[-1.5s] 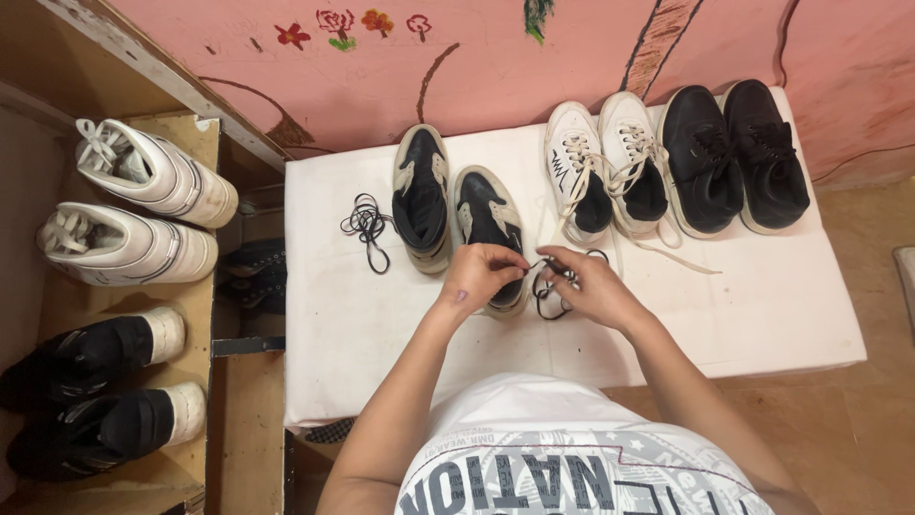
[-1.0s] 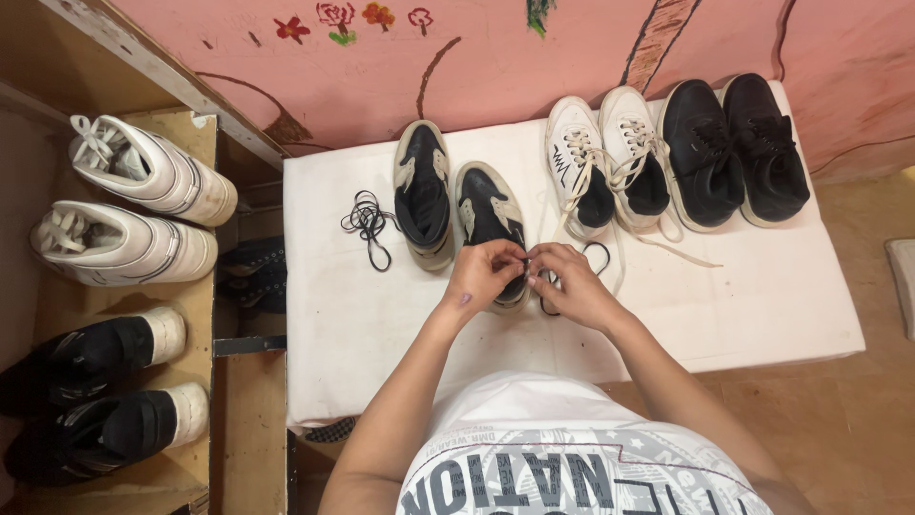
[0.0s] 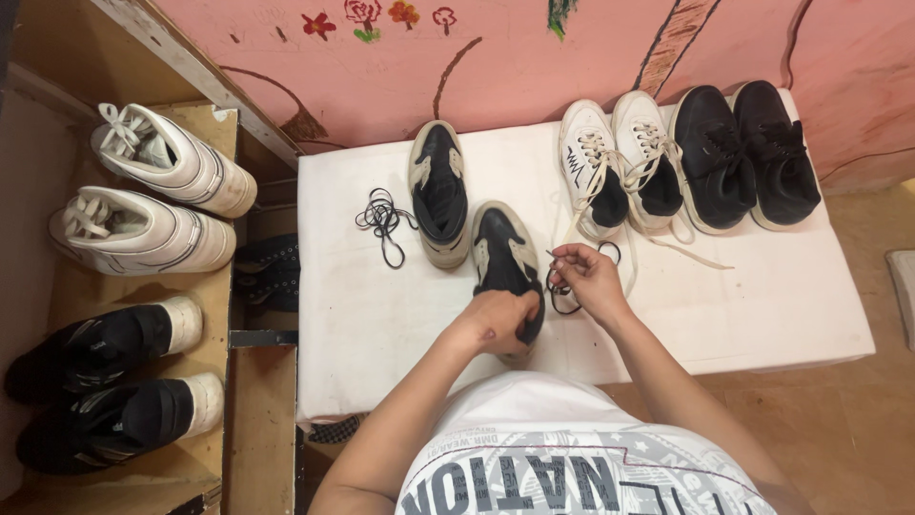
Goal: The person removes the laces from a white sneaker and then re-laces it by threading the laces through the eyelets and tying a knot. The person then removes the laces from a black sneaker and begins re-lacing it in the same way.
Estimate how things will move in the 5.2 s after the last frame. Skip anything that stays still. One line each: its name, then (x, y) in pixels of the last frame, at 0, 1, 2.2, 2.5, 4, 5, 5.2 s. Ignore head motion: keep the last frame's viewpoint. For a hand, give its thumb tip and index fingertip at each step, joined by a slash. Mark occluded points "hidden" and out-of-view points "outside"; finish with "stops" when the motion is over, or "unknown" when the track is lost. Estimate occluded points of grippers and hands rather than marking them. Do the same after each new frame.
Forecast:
black shoelace: (565, 282) (576, 272) stops
left hand: (518, 347)/(523, 317) (509, 253)/(516, 247) (509, 258)/(514, 252) (507, 257)/(510, 252) (495, 244)/(498, 243) (501, 264)/(485, 242) (499, 263)/(480, 254)
right hand: (557, 263)/(554, 257) (534, 263)/(532, 261) (522, 253)/(524, 250) (521, 257)/(520, 252) (512, 266)/(501, 244) (511, 241)/(508, 237) (499, 255)/(498, 252)

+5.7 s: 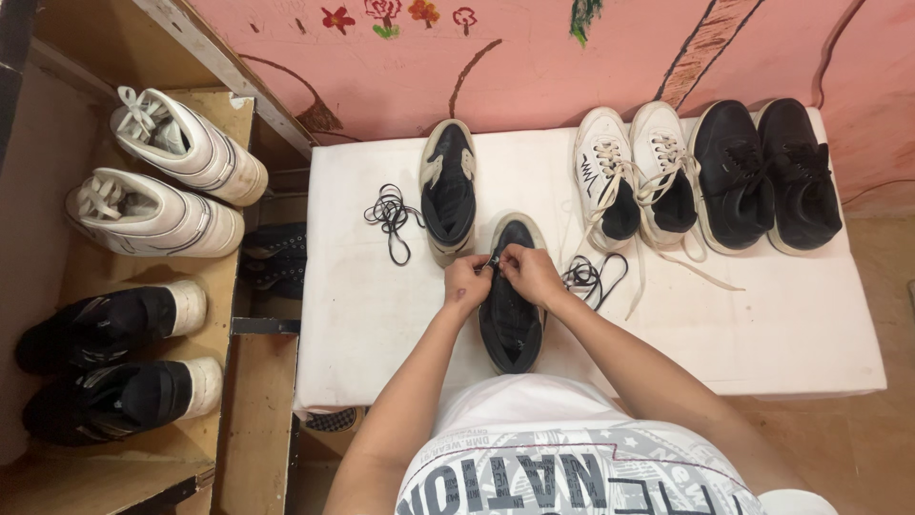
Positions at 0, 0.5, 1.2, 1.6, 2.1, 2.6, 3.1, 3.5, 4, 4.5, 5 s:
black shoelace: (586, 276) (582, 275) (582, 275) (583, 277) (589, 278) (562, 285) (564, 282) (570, 284) (569, 289) (588, 274) (585, 277)
left hand: (489, 266)/(490, 257) (483, 264)/(484, 254) (483, 265)/(487, 254) (487, 258)/(489, 253) (480, 253)/(479, 253) (494, 257)/(495, 257) (495, 268)/(499, 268) (502, 270)/(505, 271) (498, 270)/(504, 269) (490, 244)/(492, 243) (491, 262)/(488, 261)
right hand: (501, 264)/(504, 263) (497, 262)/(502, 261) (497, 257)/(501, 257) (500, 258)/(503, 256) (525, 257)/(523, 250) (565, 265)/(575, 259) (563, 257)/(563, 261) (591, 230)/(585, 237) (554, 253)/(556, 245) (527, 294)/(526, 272) (525, 295)/(521, 265)

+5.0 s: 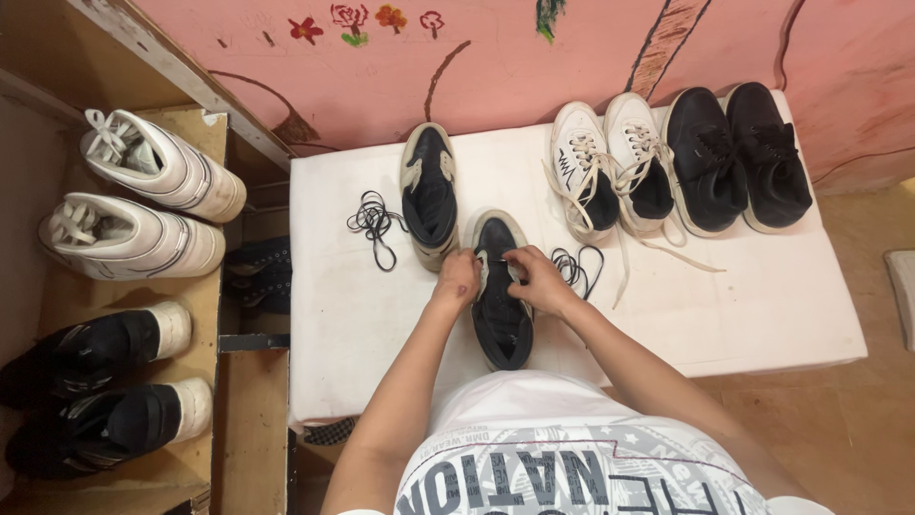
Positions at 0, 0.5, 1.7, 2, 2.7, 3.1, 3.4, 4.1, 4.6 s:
black shoelace: (570, 267) (574, 267) (564, 268) (564, 267) (562, 266) (562, 264) (532, 257) (548, 256) (519, 236)
left hand: (477, 260)/(474, 259) (474, 261)/(482, 264) (487, 263)/(472, 270) (488, 259)/(487, 260) (493, 240)/(499, 259) (504, 242)/(502, 267) (483, 236)/(491, 244) (524, 233)/(520, 244) (509, 235)/(505, 233)
right hand: (512, 290)/(506, 261) (514, 291)/(506, 266) (511, 291)/(501, 266) (512, 291)/(500, 266) (512, 292)/(506, 278) (504, 280)/(501, 263) (525, 268)/(527, 252) (559, 214)/(546, 204) (544, 227)/(537, 209)

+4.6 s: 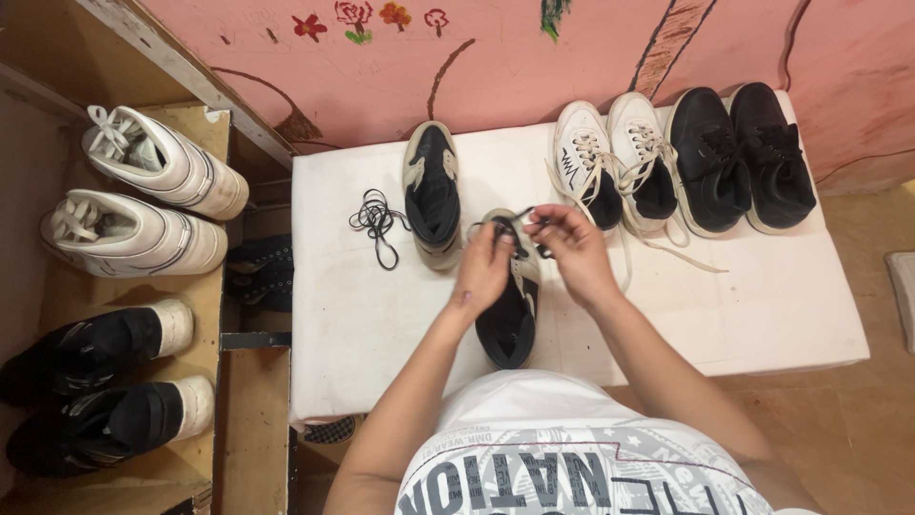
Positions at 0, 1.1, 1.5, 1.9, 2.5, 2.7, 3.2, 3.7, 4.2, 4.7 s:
black shoelace: (518, 236) (501, 240) (492, 241) (501, 232) (511, 234) (514, 235) (517, 241) stops
left hand: (508, 235)/(504, 232) (488, 240)/(483, 229) (443, 222)/(440, 215) (465, 245)/(464, 231) (497, 240)/(503, 241) (496, 239)/(502, 237) (508, 247)/(506, 239) (503, 254)/(500, 250) (496, 252)/(497, 243) (508, 257)/(509, 245)
right hand: (543, 227)/(537, 209) (517, 275)/(521, 238) (556, 248)/(549, 246) (567, 239)/(559, 229) (541, 245)/(535, 236) (537, 248)/(532, 237) (529, 252)/(525, 243) (561, 228)/(559, 221) (551, 237)/(550, 227) (522, 260)/(520, 250)

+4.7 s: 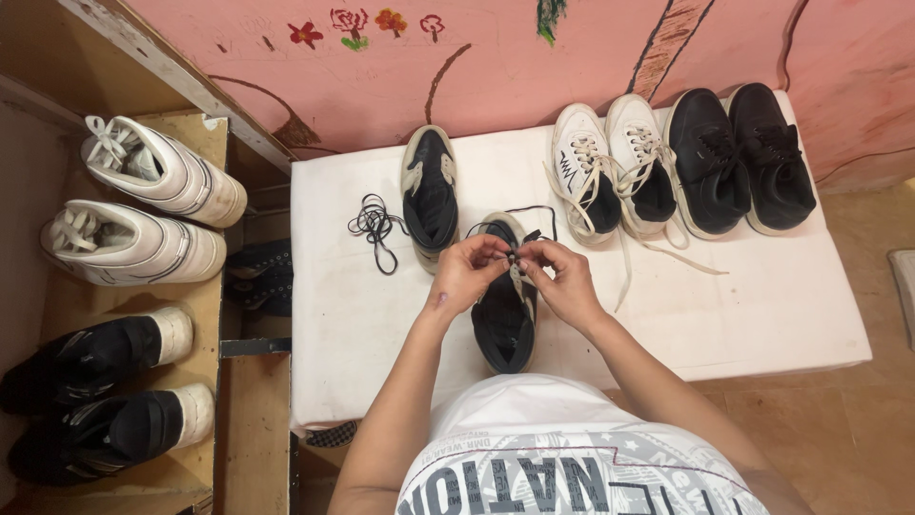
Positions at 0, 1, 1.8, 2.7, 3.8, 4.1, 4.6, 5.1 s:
left hand: (508, 262)/(509, 250) (506, 266)/(508, 262) (529, 255)/(535, 265) (511, 266)/(518, 264) (503, 258)/(504, 265) (487, 263)/(490, 244) (479, 250)/(477, 256) (518, 239)/(529, 245)
right hand: (522, 266)/(520, 256) (518, 274)/(514, 264) (539, 244)/(533, 240) (522, 267)/(515, 262) (538, 247)/(536, 252) (541, 246)/(531, 252) (533, 250)/(524, 259) (541, 257)/(533, 242)

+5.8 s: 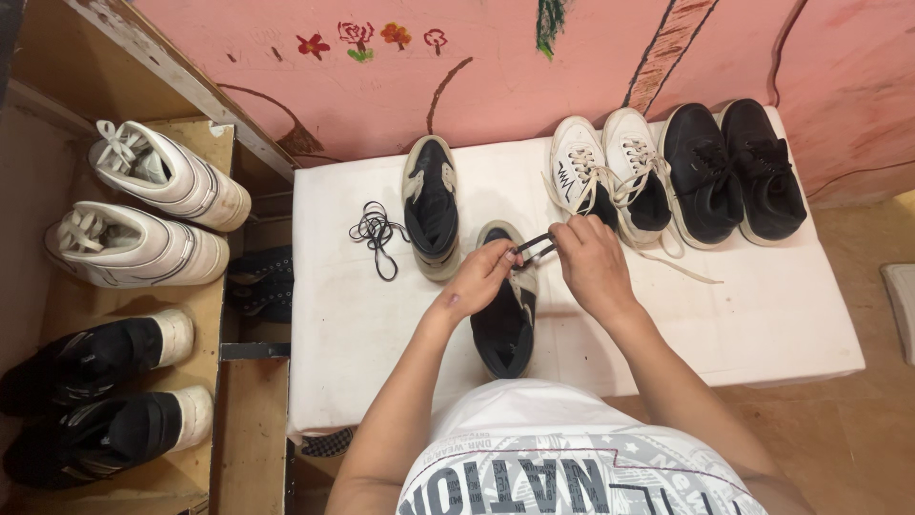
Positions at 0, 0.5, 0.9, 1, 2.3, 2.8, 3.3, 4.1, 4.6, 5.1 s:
left hand: (513, 252)/(515, 264) (509, 246)/(515, 253) (513, 251)/(518, 248) (514, 251)/(518, 246) (487, 263)/(489, 261) (488, 266)/(485, 257) (472, 251)/(475, 258) (476, 260)/(470, 264) (484, 264)/(486, 261) (486, 272)/(489, 256)
right hand: (555, 244)/(553, 231) (508, 270)/(508, 250) (509, 255)/(503, 257) (509, 254)/(504, 258) (517, 244)/(508, 249) (524, 237)/(516, 245) (522, 239)/(514, 245) (530, 233)/(519, 238) (537, 238)/(526, 240) (542, 237)/(531, 237)

